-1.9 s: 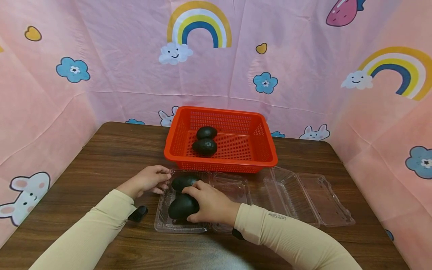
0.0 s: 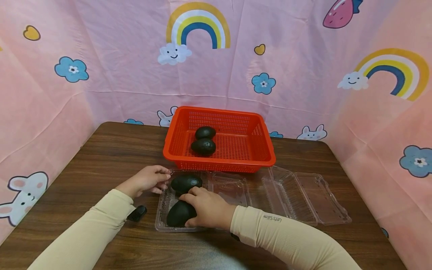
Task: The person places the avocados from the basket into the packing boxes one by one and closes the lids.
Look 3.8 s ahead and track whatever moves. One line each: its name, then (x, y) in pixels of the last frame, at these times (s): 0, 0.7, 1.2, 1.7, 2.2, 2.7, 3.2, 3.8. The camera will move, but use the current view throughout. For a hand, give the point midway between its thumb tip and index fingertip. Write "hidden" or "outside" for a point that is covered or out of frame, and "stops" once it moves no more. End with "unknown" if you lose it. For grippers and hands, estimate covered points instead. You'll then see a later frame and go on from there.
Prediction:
right hand: (176, 211) (180, 204) (198, 189) (219, 189) (228, 204) (233, 210) (238, 211) (239, 210)

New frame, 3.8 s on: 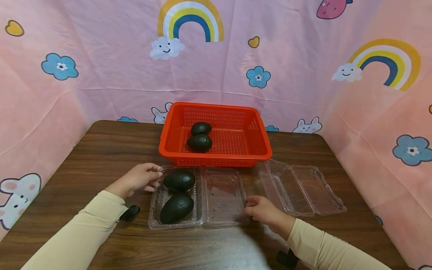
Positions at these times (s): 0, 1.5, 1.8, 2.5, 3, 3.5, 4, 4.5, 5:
dark green avocado: (177, 208) (177, 208) (177, 208) (177, 208) (177, 208) (177, 208) (177, 208) (177, 208) (179, 219)
right hand: (237, 205) (244, 205) (244, 205) (245, 206) (245, 206) (242, 204) (236, 199) (231, 196) (227, 193)

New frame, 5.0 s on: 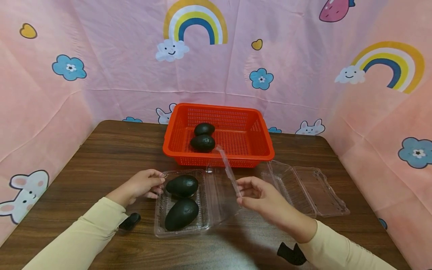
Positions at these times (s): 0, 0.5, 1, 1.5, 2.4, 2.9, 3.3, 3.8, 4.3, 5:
dark green avocado: (182, 214) (186, 215) (192, 214) (200, 212) (211, 207) (215, 202) (217, 198) (219, 194) (221, 192) (221, 191)
clear plastic clamshell box: (198, 197) (197, 196) (197, 197) (199, 197) (203, 195) (205, 193) (206, 191) (208, 188) stops
dark green avocado: (182, 186) (183, 186) (185, 187) (188, 187) (191, 187) (192, 186) (193, 186) stops
left hand: (158, 180) (158, 182) (160, 186) (164, 189) (168, 194) (169, 198) (171, 198) (172, 197) (172, 194) (174, 191)
right hand: (229, 192) (221, 190) (214, 189) (208, 191) (213, 197) (216, 198) (217, 199) (220, 202) (222, 204) (221, 205)

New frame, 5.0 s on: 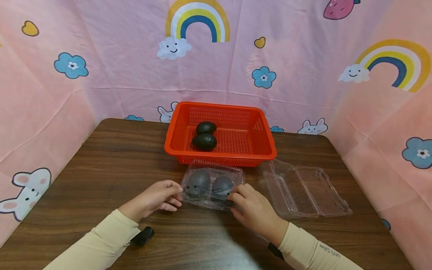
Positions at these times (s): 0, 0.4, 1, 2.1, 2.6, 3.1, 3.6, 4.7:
right hand: (223, 205) (223, 204) (233, 195) (236, 200) (235, 200) (233, 199) (232, 198) (231, 194)

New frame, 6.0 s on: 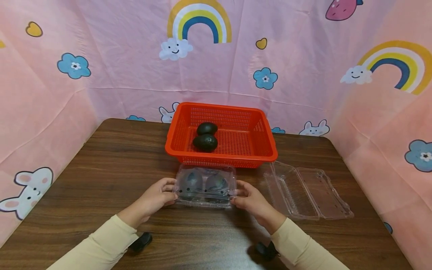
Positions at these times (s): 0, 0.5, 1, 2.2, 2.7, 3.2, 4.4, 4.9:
dark green avocado: (216, 187) (212, 187) (209, 185) (202, 185) (200, 185) (198, 184) stops
clear plastic clamshell box: (205, 185) (201, 185) (197, 184) (190, 182) (188, 182) (186, 182) stops
dark green avocado: (191, 184) (187, 184) (183, 183) (177, 182) (175, 182) (173, 181) stops
left hand: (171, 188) (166, 189) (163, 187) (155, 187) (152, 186) (151, 186) (148, 186) (147, 187)
right hand: (226, 191) (222, 189) (219, 189) (211, 188) (208, 188) (206, 187) stops

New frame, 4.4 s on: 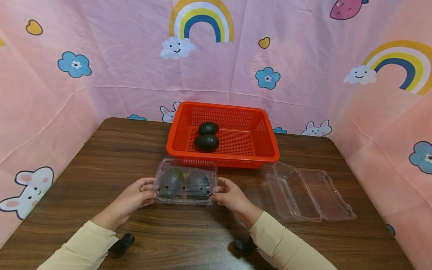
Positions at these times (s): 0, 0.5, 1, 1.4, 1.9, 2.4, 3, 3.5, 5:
left hand: (149, 187) (148, 187) (145, 185) (142, 182) (148, 175) (170, 173) (192, 174) (214, 177) (250, 182)
right hand: (206, 188) (205, 189) (211, 188) (216, 188) (228, 184) (249, 169) (269, 159) (283, 157) (315, 167)

